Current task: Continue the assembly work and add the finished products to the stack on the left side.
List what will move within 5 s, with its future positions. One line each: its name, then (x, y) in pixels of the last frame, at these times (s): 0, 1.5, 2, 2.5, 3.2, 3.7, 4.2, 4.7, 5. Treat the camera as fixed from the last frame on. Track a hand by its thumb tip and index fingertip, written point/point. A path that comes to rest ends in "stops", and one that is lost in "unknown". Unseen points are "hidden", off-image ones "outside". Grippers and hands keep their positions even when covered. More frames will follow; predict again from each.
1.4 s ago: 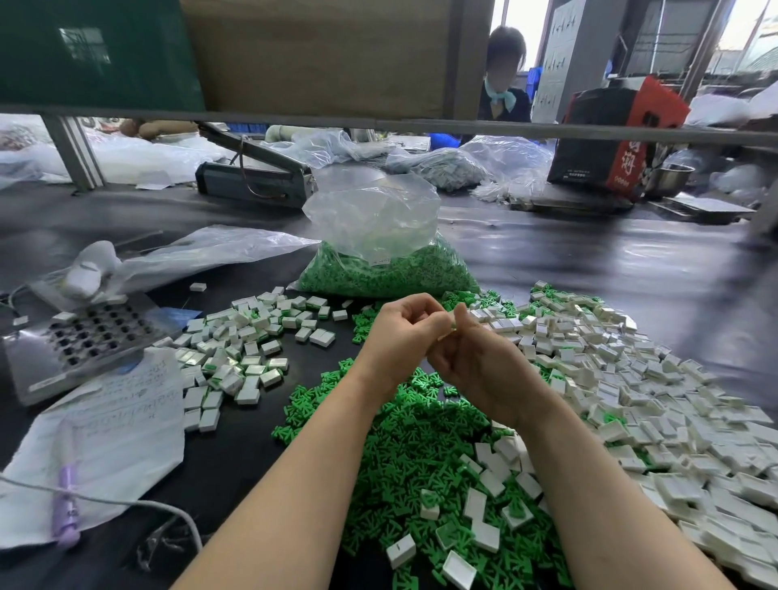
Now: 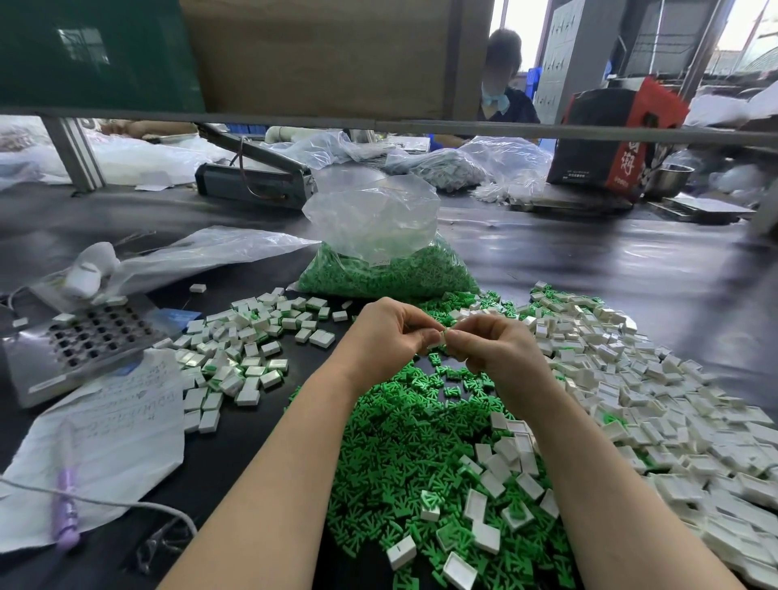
white plastic housing: (439, 337) (426, 330) (418, 326) (424, 320) (427, 307) (439, 316) (443, 316) (440, 322) (438, 324)
green plastic clip: (445, 333) (461, 343) hidden hidden hidden hidden hidden hidden hidden
green plastic clip: hidden hidden hidden (431, 364) (455, 317) (455, 302) (451, 308) (446, 320) (448, 320)
left hand: (438, 335)/(444, 329) (429, 329)/(430, 333) (421, 328)/(425, 321) (432, 329)/(427, 318) (433, 310)/(431, 296) (445, 321)/(442, 317) (449, 320)/(446, 314) (439, 324)/(443, 317) (435, 322)/(435, 326)
right hand: (444, 337)/(447, 341) (454, 345)/(459, 344) (417, 381)/(416, 352) (429, 368)/(430, 363) (463, 307)/(471, 301) (458, 302)/(459, 303) (455, 306)/(456, 306) (447, 319)/(451, 325) (447, 325)/(449, 345)

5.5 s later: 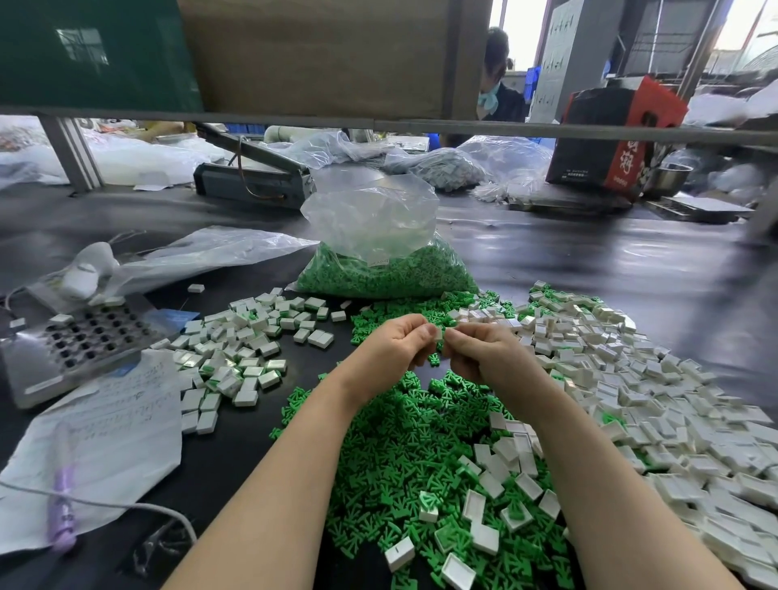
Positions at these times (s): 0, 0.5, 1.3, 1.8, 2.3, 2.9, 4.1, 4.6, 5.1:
white plastic housing: (438, 332) (439, 340) (435, 355) (437, 334) (436, 337) (439, 342) (431, 328) (430, 328) (433, 335)
green plastic clip: (442, 333) (443, 338) (439, 353) (439, 333) (438, 336) (441, 340) (451, 326) (441, 330) (439, 336)
left hand: (434, 326)/(430, 350) (438, 334)/(433, 356) (435, 350)/(430, 365) (434, 327)/(429, 346) (432, 326)/(431, 348) (439, 335)/(435, 355) (429, 319)/(426, 346) (426, 318)/(421, 348) (430, 326)/(422, 352)
right hand: (443, 330)/(443, 356) (439, 342)/(440, 359) (434, 357)/(446, 376) (439, 336)/(441, 355) (438, 337)/(445, 364) (439, 345)/(447, 366) (446, 328)/(454, 347) (439, 330)/(439, 349) (437, 337)/(439, 363)

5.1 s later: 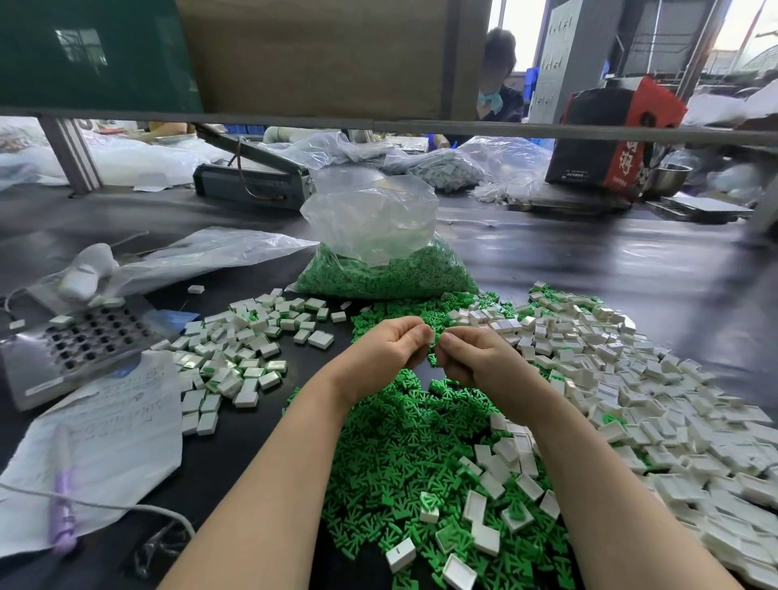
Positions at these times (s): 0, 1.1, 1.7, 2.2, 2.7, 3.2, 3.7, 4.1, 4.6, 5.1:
white plastic housing: (433, 336) (436, 347) (437, 348) (436, 345) (442, 333) (446, 336) (443, 356) (415, 448) (387, 565) (387, 565)
green plastic clip: (439, 337) (439, 346) (439, 347) (439, 344) (447, 330) (448, 334) (445, 356) hidden hidden hidden
left hand: (430, 327)/(422, 352) (436, 339)/(427, 362) (438, 340)/(429, 362) (431, 341)/(441, 346) (441, 336)/(444, 327) (440, 339)/(444, 329) (442, 360)/(446, 346) (408, 333)/(415, 328) (416, 333)/(423, 339) (427, 344)/(433, 353)
right hand: (437, 338)/(439, 363) (437, 351)/(445, 373) (438, 352)/(449, 372) (437, 345)/(444, 370) (449, 320)/(437, 355) (450, 325)/(430, 349) (438, 349)/(427, 360) (425, 470)/(391, 457) (478, 359)/(478, 355) (487, 355)/(486, 340)

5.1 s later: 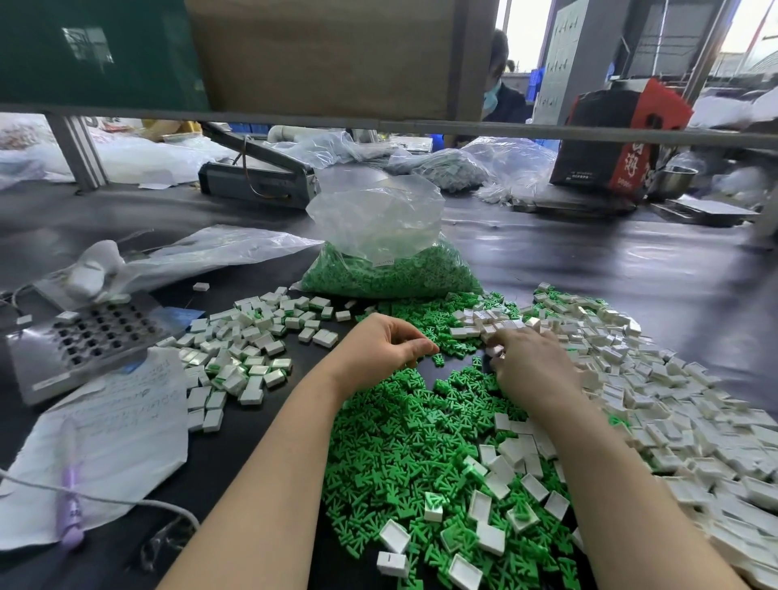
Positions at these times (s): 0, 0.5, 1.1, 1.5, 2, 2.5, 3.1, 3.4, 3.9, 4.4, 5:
white plastic housing: (495, 350) (451, 335) (425, 313) (421, 311) (431, 309) (442, 315) (440, 318) (440, 323) (440, 344) (444, 352) (442, 360)
green plastic clip: hidden hidden (443, 390) (437, 385) (453, 303) (450, 308) (445, 318) (448, 321) (444, 342) (446, 350) (444, 357)
left hand: (432, 344)/(439, 353) (454, 340)/(452, 331) (429, 313)/(434, 310) (427, 312)/(429, 309) (434, 311)/(439, 307) (442, 317)/(446, 313) (435, 319)/(441, 314) (437, 323)/(440, 332) (439, 337)/(436, 356) (442, 349)/(438, 364) (443, 359)/(436, 373)
right hand: (492, 356)/(491, 341) (449, 340)/(459, 323) (444, 384)/(441, 380) (434, 389)/(432, 380) (457, 314)/(451, 300) (457, 308)/(457, 310) (449, 317)/(448, 327) (448, 323)/(451, 347) (444, 343)/(452, 367) (442, 355)/(454, 375) (437, 362)/(455, 383)

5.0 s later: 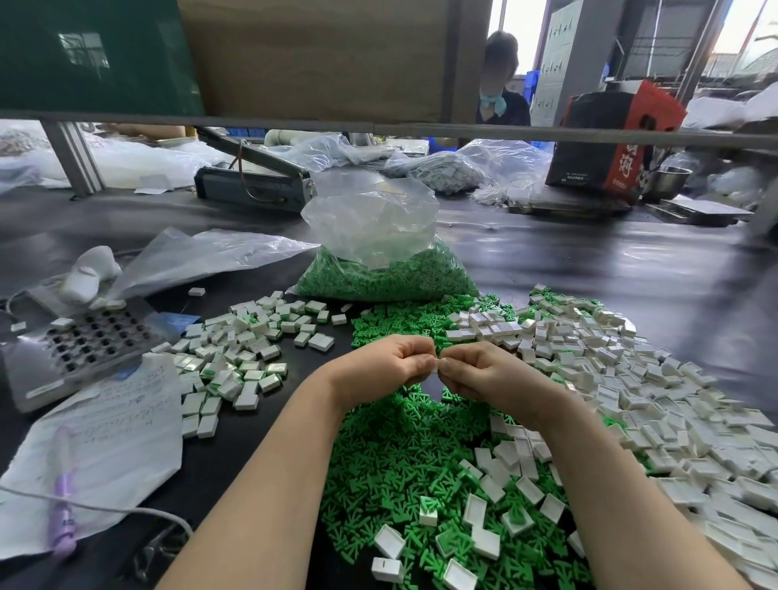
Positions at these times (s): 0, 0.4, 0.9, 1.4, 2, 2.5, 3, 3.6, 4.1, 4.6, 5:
white plastic housing: (436, 362) (436, 348) (445, 334) (452, 329) (445, 331) (445, 328) (450, 329) (447, 324) (356, 326) (292, 327) hidden
green plastic clip: (439, 360) (440, 345) (450, 330) (454, 327) (448, 328) (447, 327) (453, 327) (450, 323) (358, 326) (293, 327) hidden
left hand: (437, 361)/(431, 376) (434, 345)/(438, 359) (445, 335)/(448, 329) (446, 332)/(453, 322) (441, 331)/(447, 335) (442, 338)/(440, 344) (450, 336)/(445, 343) (444, 335)/(444, 342) (361, 329)/(356, 332) (291, 336)/(293, 328) (382, 334)/(382, 338)
right hand: (432, 365)/(450, 386) (436, 347)/(445, 374) (453, 311)/(426, 357) (456, 314)/(432, 339) (448, 316)/(426, 348) (440, 323)/(420, 347) (438, 328)/(418, 335) (441, 323)/(419, 339) (466, 322)/(464, 340) (475, 349)/(469, 345) (539, 365)/(542, 352)

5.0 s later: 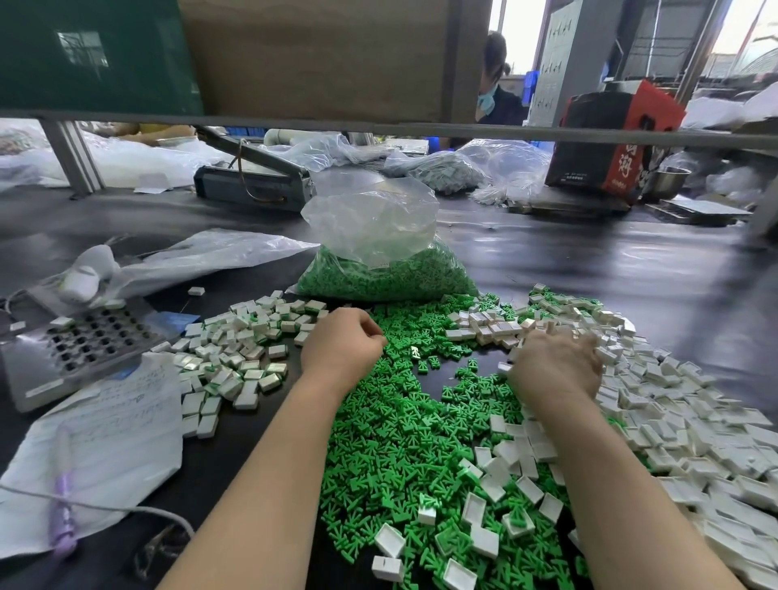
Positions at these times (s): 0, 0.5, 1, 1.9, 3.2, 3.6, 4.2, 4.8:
white plastic housing: hidden (488, 359) (447, 332) (420, 315) (435, 312) stops
green plastic clip: hidden hidden hidden (418, 397) (445, 314) (451, 301) (446, 306) (445, 314)
left hand: (383, 334)/(382, 338) (427, 358)/(433, 359) (450, 341)/(453, 326) (429, 316)/(425, 307) (429, 312)/(437, 316) stops
right hand: (538, 365)/(542, 352) (483, 362)/(472, 351) (444, 338)/(450, 331) (420, 399)/(414, 389) (446, 316)/(447, 311) (460, 306)/(455, 294) (452, 303)/(454, 303) (447, 310)/(449, 314)

